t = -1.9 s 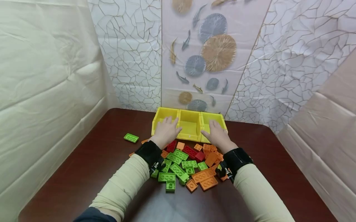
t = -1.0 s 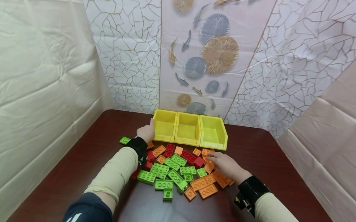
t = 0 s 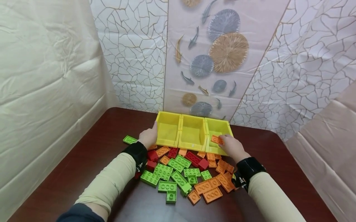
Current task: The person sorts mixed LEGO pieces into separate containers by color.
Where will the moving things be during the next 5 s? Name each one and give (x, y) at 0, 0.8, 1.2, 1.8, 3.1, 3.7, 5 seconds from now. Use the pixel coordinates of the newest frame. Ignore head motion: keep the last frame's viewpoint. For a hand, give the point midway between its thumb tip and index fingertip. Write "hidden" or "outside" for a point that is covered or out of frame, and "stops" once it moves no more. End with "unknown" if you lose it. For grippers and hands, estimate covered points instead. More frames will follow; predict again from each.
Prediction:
orange rectangular LEGO plate: (203, 187) (203, 187) (203, 187) (203, 187) (198, 185) (198, 183) (215, 141)
right hand: (222, 141) (215, 144) (218, 145) (219, 179) (202, 184) (199, 184) (215, 141)

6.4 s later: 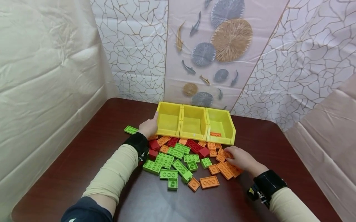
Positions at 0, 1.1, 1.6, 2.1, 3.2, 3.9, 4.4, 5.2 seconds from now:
orange rectangular LEGO plate: (228, 154) (223, 132) (214, 127) (214, 131) (216, 133) (216, 133) (216, 133) hidden
orange rectangular LEGO plate: (232, 168) (232, 168) (232, 168) (232, 168) (232, 168) (232, 168) (231, 169) (219, 134)
right hand: (228, 155) (227, 133) (216, 128) (215, 128) (230, 143) (235, 155) (232, 167) (223, 135)

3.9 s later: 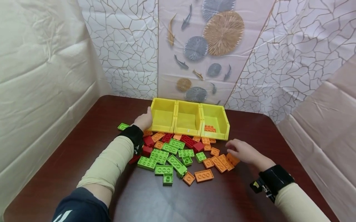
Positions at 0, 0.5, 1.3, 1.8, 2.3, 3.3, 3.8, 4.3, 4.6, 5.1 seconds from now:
orange rectangular LEGO plate: (226, 162) (225, 163) (213, 129) (209, 124) (208, 126) (209, 128) (209, 128) (209, 128) (209, 128) hidden
orange rectangular LEGO plate: (219, 164) (219, 164) (219, 164) (219, 164) (219, 164) (215, 163) (221, 152) (213, 122) (209, 119) (207, 121)
right hand: (229, 149) (226, 161) (217, 130) (209, 123) (208, 124) (215, 162) (221, 151) (216, 122) (212, 118) (208, 120)

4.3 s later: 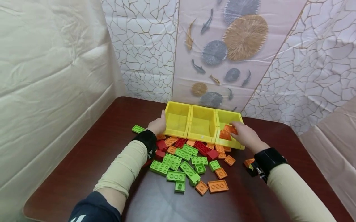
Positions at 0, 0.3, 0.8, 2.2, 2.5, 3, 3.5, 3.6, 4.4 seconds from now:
orange rectangular LEGO plate: (220, 149) (220, 149) (220, 149) (220, 149) (224, 153) (231, 143) (226, 127) (225, 127) (224, 129)
right hand: (233, 129) (228, 125) (224, 126) (228, 164) (234, 159) (239, 145) (234, 129) (233, 128) (231, 129)

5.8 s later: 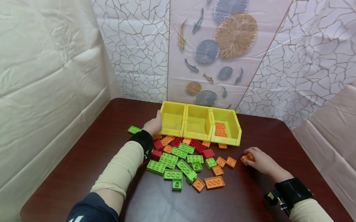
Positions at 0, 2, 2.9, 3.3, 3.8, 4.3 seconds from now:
short orange LEGO plate: (247, 158) (226, 133) (229, 136) stops
small orange square LEGO plate: (206, 144) (206, 144) (206, 144) (206, 144) (211, 148) (227, 132)
right hand: (247, 157) (229, 131) (214, 151) (214, 149) (217, 154) (225, 135)

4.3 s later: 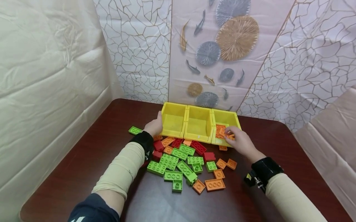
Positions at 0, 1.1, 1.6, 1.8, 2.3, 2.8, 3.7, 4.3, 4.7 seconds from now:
small orange square LEGO plate: (223, 148) (223, 148) (223, 148) (222, 148) (223, 150) (223, 154) (226, 135) stops
right hand: (226, 136) (224, 137) (228, 152) (227, 152) (226, 154) (227, 155) (227, 138) (230, 142) (232, 161)

